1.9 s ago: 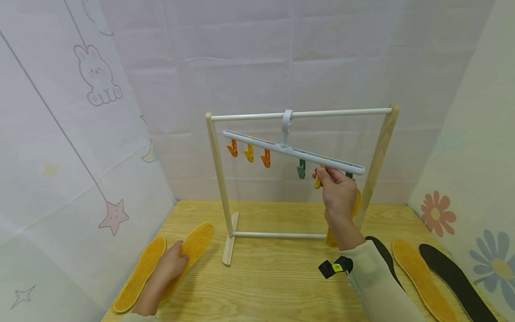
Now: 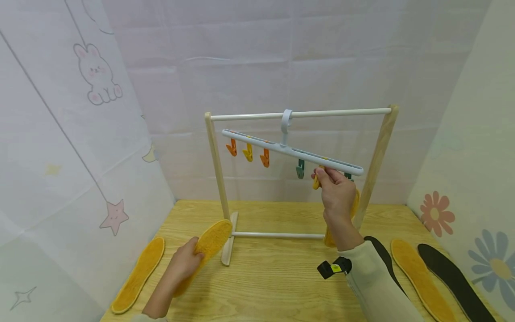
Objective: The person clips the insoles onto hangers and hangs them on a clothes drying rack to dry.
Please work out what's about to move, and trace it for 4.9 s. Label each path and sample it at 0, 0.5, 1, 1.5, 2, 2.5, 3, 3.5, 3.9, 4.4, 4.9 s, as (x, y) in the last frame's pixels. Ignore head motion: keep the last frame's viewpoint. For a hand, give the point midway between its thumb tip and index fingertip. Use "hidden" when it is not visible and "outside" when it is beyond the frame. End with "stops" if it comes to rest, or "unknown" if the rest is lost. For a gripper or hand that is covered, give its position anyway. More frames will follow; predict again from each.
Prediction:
yellow fleece insole: (204, 252) (213, 250) (218, 248) (223, 245) (229, 244) (234, 243) (240, 241) (243, 240) (248, 239) (251, 239) (255, 237)
left hand: (205, 247) (214, 246) (220, 247) (227, 245) (233, 244) (239, 241) (243, 241) (246, 242) (251, 241) (253, 241) (258, 239)

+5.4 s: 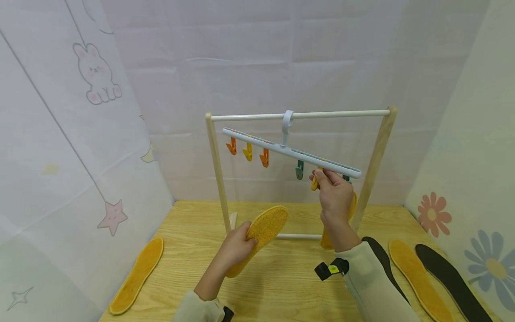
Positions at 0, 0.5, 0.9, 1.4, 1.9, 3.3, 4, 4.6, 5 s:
yellow fleece insole: (259, 236) (265, 235) (267, 235) (272, 233) (275, 233) (286, 230) (290, 228) (292, 226) (293, 224)
left hand: (262, 237) (268, 236) (270, 237) (274, 235) (277, 234) (288, 230) (291, 228) (293, 226) (294, 224)

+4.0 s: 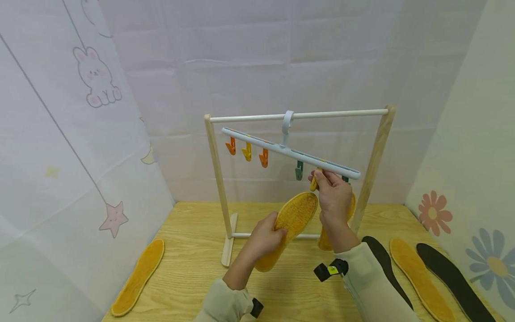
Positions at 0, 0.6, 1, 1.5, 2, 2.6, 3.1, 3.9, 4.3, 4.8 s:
yellow fleece insole: (290, 227) (292, 226) (293, 224) (294, 223) (295, 222) (296, 222) (298, 221) (300, 217) (303, 217) (312, 212)
left hand: (291, 228) (293, 225) (294, 223) (296, 221) (298, 220) (299, 221) (301, 222) (297, 221) (288, 223) (274, 226)

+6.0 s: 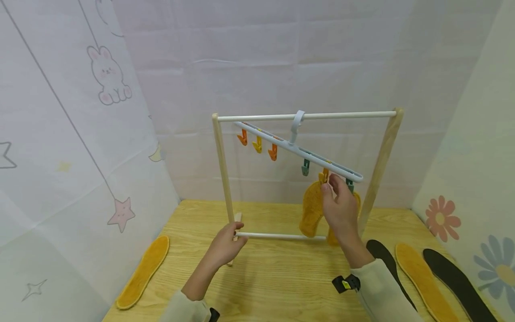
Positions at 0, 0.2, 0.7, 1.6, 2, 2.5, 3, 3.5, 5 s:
left hand: (251, 232) (244, 234) (226, 239) (210, 242) (202, 243) (195, 245) (189, 246) (179, 248) unknown
right hand: (334, 179) (335, 182) (332, 185) (322, 181) (319, 180) (315, 175) (312, 173) (310, 172) unknown

